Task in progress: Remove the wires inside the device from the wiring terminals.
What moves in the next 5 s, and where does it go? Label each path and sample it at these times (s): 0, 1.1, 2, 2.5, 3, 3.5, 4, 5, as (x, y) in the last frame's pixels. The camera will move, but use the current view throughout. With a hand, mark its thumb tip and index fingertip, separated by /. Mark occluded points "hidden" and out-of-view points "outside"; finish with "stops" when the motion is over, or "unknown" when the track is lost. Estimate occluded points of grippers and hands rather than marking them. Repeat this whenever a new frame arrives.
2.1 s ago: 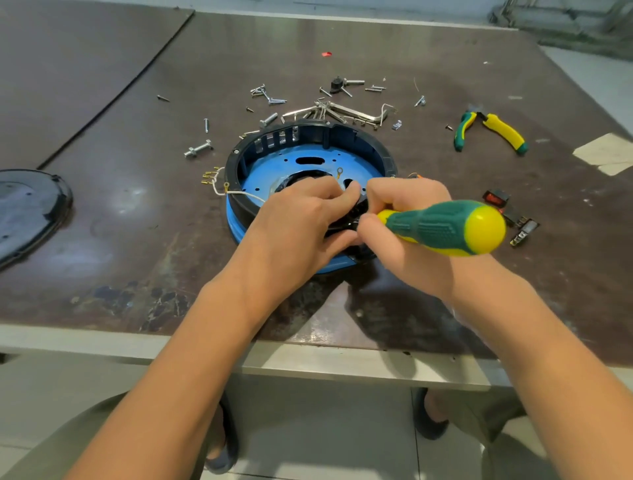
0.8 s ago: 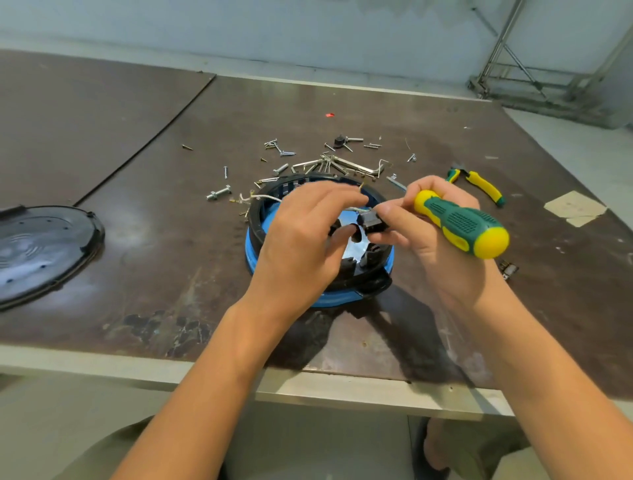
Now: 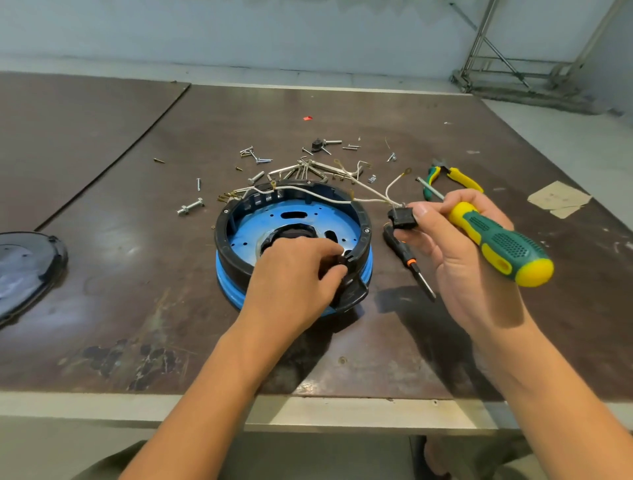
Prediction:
green and yellow screwdriver: (482, 231) (461, 261) (460, 264) (458, 276) (455, 279) (456, 282) (450, 285) (446, 296)
black power socket with white wires: (403, 218) (384, 247) (382, 242) (382, 249) (381, 250) (382, 253) (378, 257) (369, 267)
small black plastic fragment: hidden (352, 239) (355, 247) (362, 251) (359, 250) (360, 248) (359, 256) (351, 261)
left hand: (349, 260)/(346, 238) (361, 254)/(354, 226) (362, 259)/(356, 233) (365, 263)/(364, 239) (368, 261)/(366, 247) (367, 264)/(354, 264) (348, 256)/(357, 249) (348, 272)/(338, 301)
right hand: (419, 207)/(438, 212) (403, 234)/(406, 237) (396, 242)/(424, 233) (394, 253)/(427, 240) (393, 253)/(429, 242) (391, 255)/(429, 245) (389, 260)/(418, 252) (382, 269)/(412, 260)

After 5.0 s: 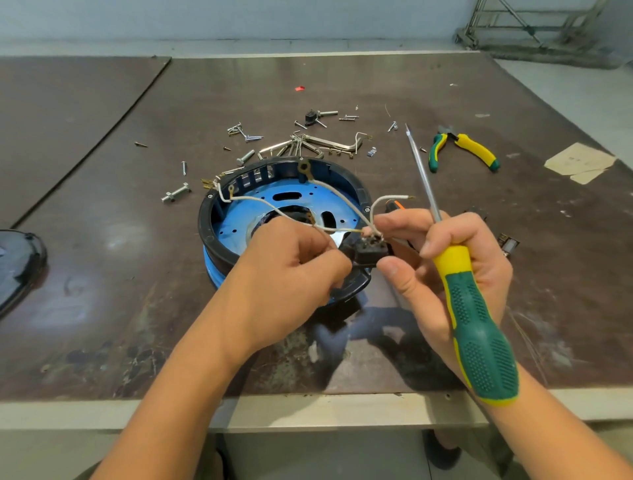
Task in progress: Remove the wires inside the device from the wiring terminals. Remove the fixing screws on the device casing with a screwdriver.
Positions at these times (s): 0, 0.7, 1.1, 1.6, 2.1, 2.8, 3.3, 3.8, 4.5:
green and yellow screwdriver: (461, 284) (451, 282) (455, 280) (450, 284) (462, 263) (609, 203) (510, 219) (491, 238) (477, 228)
round blue and black device casing: (286, 234) (286, 234) (286, 234) (286, 234) (286, 234) (286, 234) (288, 235) (286, 235) (313, 178)
black power socket with white wires: (370, 252) (363, 252) (364, 253) (362, 251) (379, 242) (515, 173) (466, 226) (432, 234) (432, 234)
small black plastic fragment: (349, 245) (345, 254) (343, 257) (342, 242) (378, 286) (431, 349) stops
left hand: (345, 260)/(335, 294) (342, 253)/(327, 302) (337, 253)/(311, 296) (344, 249)/(329, 289) (348, 257)/(346, 257) (288, 214)/(287, 191) (363, 258)/(347, 233) (356, 271)/(337, 250) (336, 233)/(338, 219)
right hand: (385, 254)/(420, 243) (379, 255)/(412, 245) (383, 257)/(416, 245) (377, 256)/(414, 241) (391, 242)/(423, 232) (516, 187)/(572, 172) (466, 223)/(488, 199) (455, 230)/(477, 216) (378, 190)/(413, 188)

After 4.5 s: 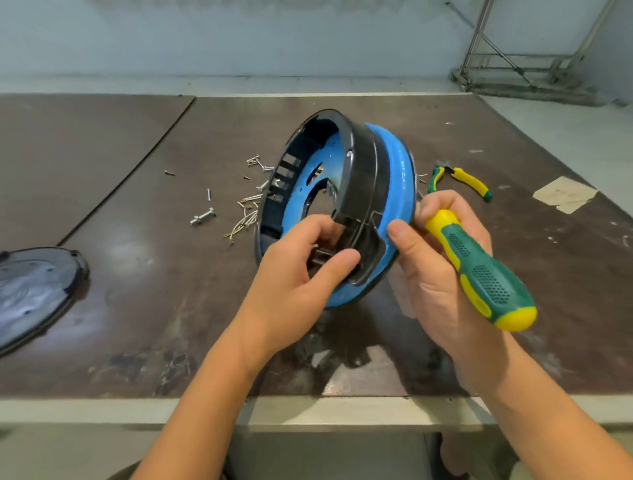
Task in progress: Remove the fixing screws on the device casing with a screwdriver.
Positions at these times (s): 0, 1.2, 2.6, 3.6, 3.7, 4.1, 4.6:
green and yellow screwdriver: (465, 248) (369, 293) (457, 258) (441, 259) (437, 260) (412, 274) (399, 289)
round blue and black device casing: (335, 208) (298, 272) (298, 266) stops
left hand: (352, 251)/(353, 241) (222, 280)/(239, 225) (331, 278)/(317, 262) (299, 263)/(307, 262) (284, 267)/(307, 261) (273, 268)/(308, 257) (303, 257)/(317, 246)
right hand: (388, 218)/(415, 217) (320, 293)/(351, 274) (416, 243)/(420, 245) (404, 254)/(405, 242) (402, 255)/(404, 243) (387, 275)/(386, 256) (386, 285)/(376, 261)

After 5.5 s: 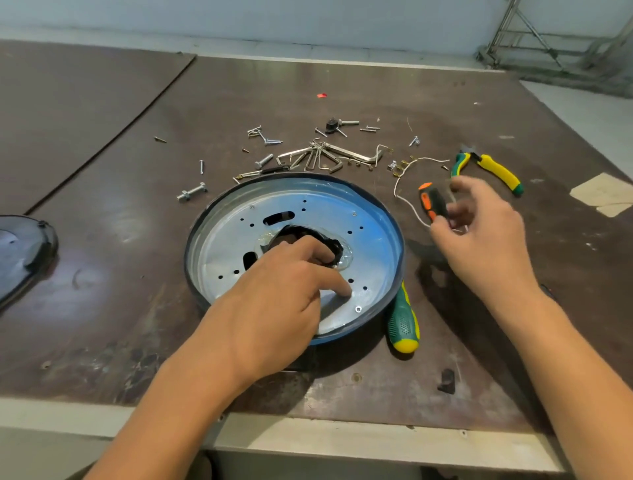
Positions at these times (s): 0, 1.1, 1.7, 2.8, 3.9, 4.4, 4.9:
black and orange screwdriver: (436, 205) (389, 232) (385, 236) (372, 241) (376, 239) (378, 233) (373, 246)
left hand: (305, 282)/(354, 287) (329, 300)/(368, 288) (327, 301)/(371, 287) (323, 296)/(366, 287) (331, 298)/(368, 288) (335, 302)/(369, 291) (337, 301)/(369, 291)
right hand: (438, 217)/(449, 177) (391, 235)/(393, 174) (387, 237)/(389, 176) (388, 216)/(380, 166) (386, 207)/(391, 155) (394, 206)/(393, 153) (383, 201)/(383, 166)

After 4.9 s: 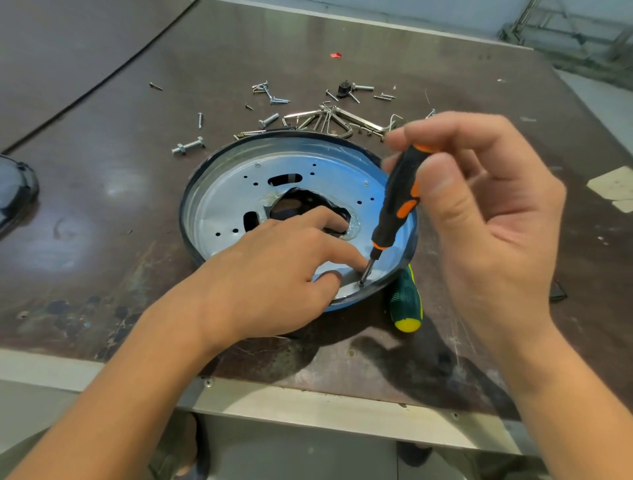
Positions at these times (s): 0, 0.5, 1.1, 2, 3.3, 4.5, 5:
green and yellow screwdriver: (405, 291) (405, 291) (405, 291) (405, 291) (408, 277) (235, 113) (265, 164)
black and orange screwdriver: (396, 209) (401, 207) (396, 199) (398, 207) (559, 192) (526, 177) (433, 206)
left hand: (339, 273)/(374, 265) (336, 273)/(372, 264) (337, 271)/(373, 264) (337, 271)/(375, 264) (424, 357)/(469, 333) (144, 54)/(153, 16) (208, 100)/(224, 81)
right hand: (408, 161)/(414, 117) (390, 174)/(421, 113) (411, 157)/(408, 114) (404, 154)/(432, 90) (608, 148)/outside (565, 141)/(627, 96) (445, 177)/(471, 134)

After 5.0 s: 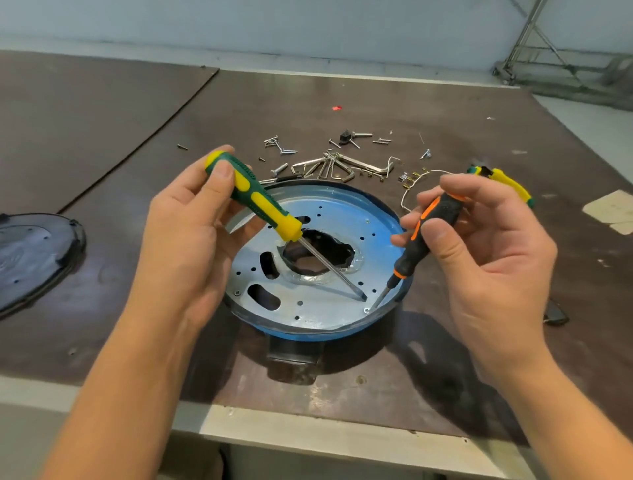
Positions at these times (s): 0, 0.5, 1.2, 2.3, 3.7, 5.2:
green and yellow screwdriver: (276, 216) (278, 219) (277, 219) (279, 225) stops
black and orange screwdriver: (417, 244) (417, 244) (410, 245) (387, 238) (393, 232) (396, 232)
left hand: (231, 170)/(242, 154) (233, 169)/(243, 155) (248, 178)/(247, 158) (279, 201)/(240, 162) (274, 203)/(241, 166) (274, 202)/(242, 171)
right hand: (425, 220)/(440, 185) (422, 224)/(444, 182) (428, 225)/(418, 187) (391, 215)/(396, 170) (404, 209)/(407, 168) (415, 198)/(405, 167)

